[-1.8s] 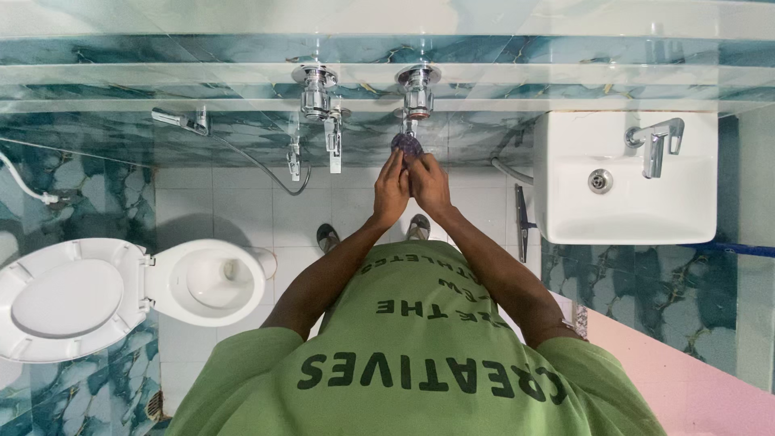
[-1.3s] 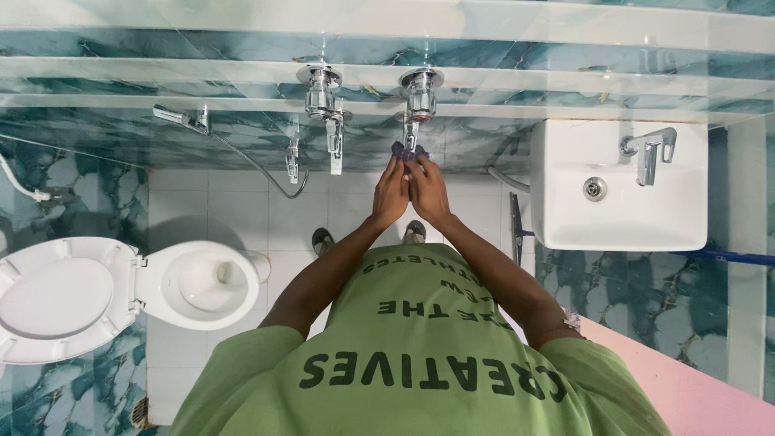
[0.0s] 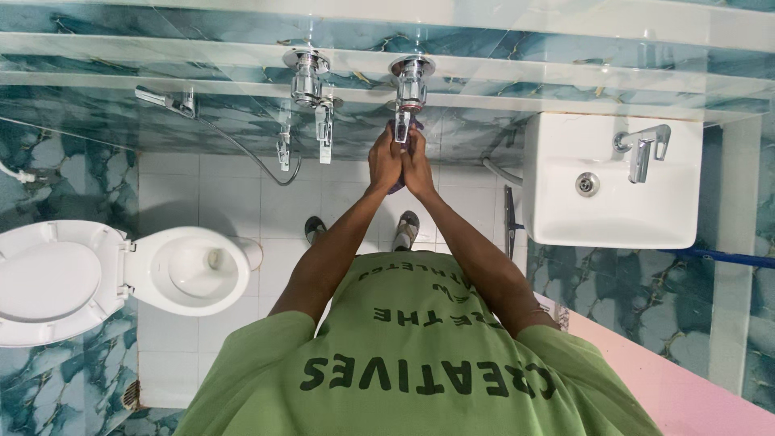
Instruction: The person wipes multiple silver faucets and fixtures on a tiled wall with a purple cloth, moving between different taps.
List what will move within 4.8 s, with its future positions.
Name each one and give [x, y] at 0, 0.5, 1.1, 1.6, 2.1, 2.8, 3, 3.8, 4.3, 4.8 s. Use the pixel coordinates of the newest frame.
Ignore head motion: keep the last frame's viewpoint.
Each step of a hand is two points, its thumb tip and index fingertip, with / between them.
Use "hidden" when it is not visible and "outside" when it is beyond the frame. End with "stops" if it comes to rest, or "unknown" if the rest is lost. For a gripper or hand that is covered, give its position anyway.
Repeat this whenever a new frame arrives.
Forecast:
purple checked cloth: [402, 157] [403, 160] [408, 156] [404, 160] [401, 160] [407, 144] [400, 153] [405, 151] [399, 162] [406, 174]
left hand: [396, 141]/[390, 124] [396, 144]/[389, 114] [405, 149]/[400, 125] [400, 149]/[394, 111] [397, 142]/[390, 115] [410, 154]/[385, 121] [403, 154]/[386, 108] [413, 175]/[391, 125] [401, 161]/[393, 110] [407, 168]/[393, 128]
right hand: [406, 152]/[413, 130] [411, 132]/[416, 111] [427, 125]/[428, 106] [413, 133]/[412, 102] [414, 129]/[413, 115] [412, 140]/[398, 115] [405, 152]/[399, 112] [413, 135]/[396, 114] [405, 165]/[414, 117] [398, 153]/[412, 120]

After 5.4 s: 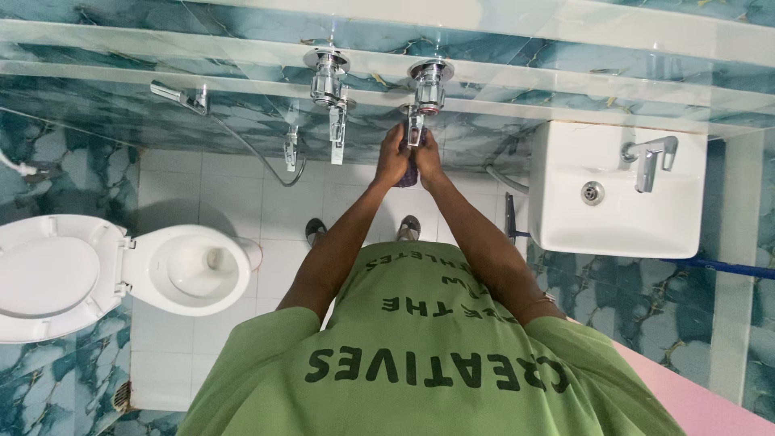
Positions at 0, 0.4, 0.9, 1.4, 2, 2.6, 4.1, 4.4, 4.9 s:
purple checked cloth: [409, 167] [413, 162] [412, 167] [408, 170] [408, 168] [406, 177] [392, 192] [394, 174] [402, 164]
left hand: [409, 144]/[402, 116] [410, 152]/[401, 128] [409, 168]/[401, 145] [406, 174]/[406, 162] [411, 168]/[412, 155] [400, 157]/[400, 168] [382, 150]/[396, 170] [380, 140]/[374, 154] [394, 115]/[392, 123]
right hand: [410, 134]/[408, 129] [414, 138]/[407, 138] [413, 156]/[412, 157] [406, 169]/[419, 164] [409, 171]/[417, 157] [398, 179]/[410, 163] [394, 155]/[403, 163] [392, 157]/[407, 169] [412, 133]/[417, 131]

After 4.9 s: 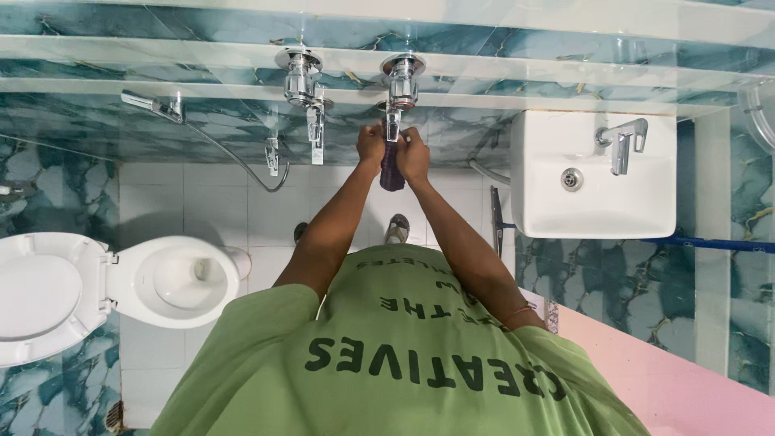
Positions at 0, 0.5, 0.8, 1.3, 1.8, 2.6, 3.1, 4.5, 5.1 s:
purple checked cloth: [391, 166] [396, 182] [405, 193] [434, 166] [446, 131] [414, 134] [410, 123] [412, 136] [413, 165]
left hand: [381, 118]/[380, 126] [379, 153]/[389, 163] [401, 171]/[406, 177] [435, 160]/[433, 153] [416, 115]/[413, 112] [385, 99]/[380, 110] [378, 112]/[373, 115] [377, 107]/[379, 114] [389, 114]/[385, 119]
right hand: [400, 135]/[405, 133] [400, 162]/[399, 165] [405, 177]/[399, 167] [454, 151]/[440, 149] [448, 139]/[453, 118] [410, 113]/[412, 105] [413, 113]/[425, 105] [413, 125]/[420, 124] [415, 164]/[429, 167]

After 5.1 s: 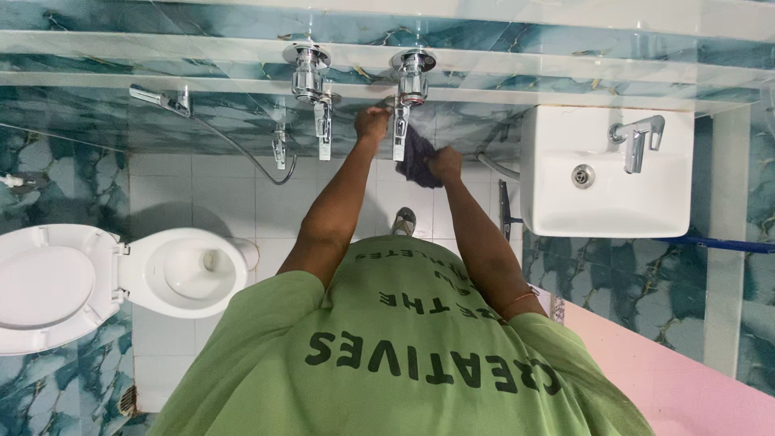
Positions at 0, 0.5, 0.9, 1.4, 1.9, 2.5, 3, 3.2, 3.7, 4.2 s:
purple checked cloth: [418, 159] [403, 201] [355, 183] [358, 119] [367, 105] [363, 101] [362, 134] [362, 140] [364, 143] [368, 137]
left hand: [394, 107]/[390, 112] [381, 183]/[375, 177] [338, 170]/[347, 158] [356, 97]/[346, 100] [369, 98]/[359, 102] [362, 106]/[350, 105] [357, 134]/[350, 134] [357, 137]/[350, 140] [368, 141]/[353, 139] [366, 111]/[358, 115]
right hand: [420, 157]/[434, 161] [396, 197]/[408, 195] [361, 171]/[367, 175] [363, 95]/[361, 93] [377, 98]/[383, 103] [368, 104]/[376, 114] [360, 135]/[373, 142] [357, 138]/[371, 141] [370, 140]/[379, 134] [375, 107]/[375, 109]

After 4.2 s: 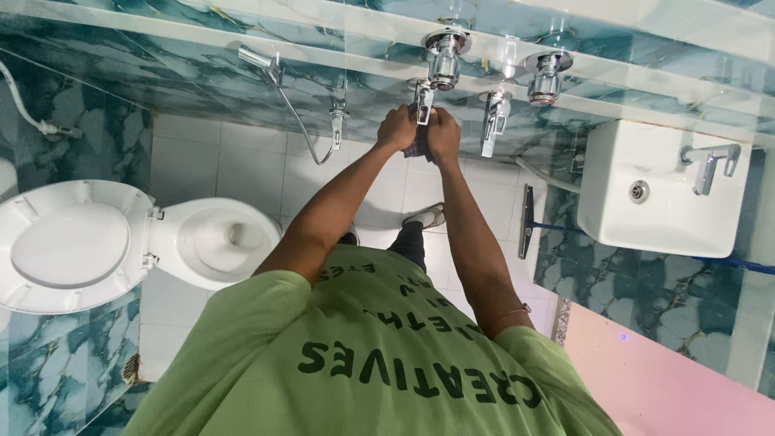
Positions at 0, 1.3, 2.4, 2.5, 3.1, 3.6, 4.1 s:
left hand: [420, 112]/[409, 114] [419, 145]/[397, 128] [414, 111]/[412, 115] [410, 115]/[411, 120] [410, 141]/[406, 137] [409, 140]/[404, 129] [409, 141]/[405, 122]
right hand: [435, 110]/[432, 111] [436, 147]/[448, 143] [427, 116]/[420, 116] [412, 127]/[424, 111] [409, 124]/[413, 122] stops

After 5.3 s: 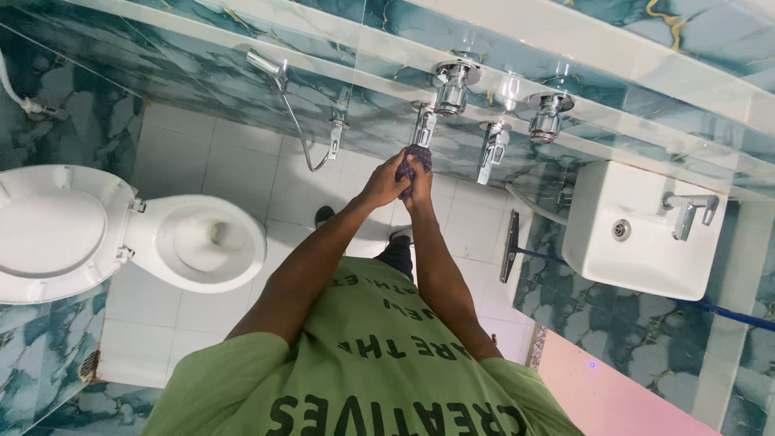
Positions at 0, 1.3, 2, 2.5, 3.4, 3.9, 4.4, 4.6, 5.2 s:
purple checked cloth: [414, 165] [425, 136] [415, 139] [432, 121] [438, 128] [419, 129] [400, 110] stops
left hand: [407, 179]/[404, 147] [392, 135]/[392, 122] [400, 115]/[408, 107] [391, 112]/[395, 102] [394, 116]/[395, 114] [383, 111]/[383, 104] [383, 114]/[384, 113] [382, 116]/[380, 114] [404, 92]/[392, 92]
right hand: [411, 159]/[409, 154] [427, 130]/[439, 113] [416, 128]/[424, 109] [429, 127]/[454, 113] [434, 133]/[453, 123] [424, 142]/[433, 128] [424, 123]/[432, 104] [404, 129]/[415, 121] [386, 135]/[393, 132]

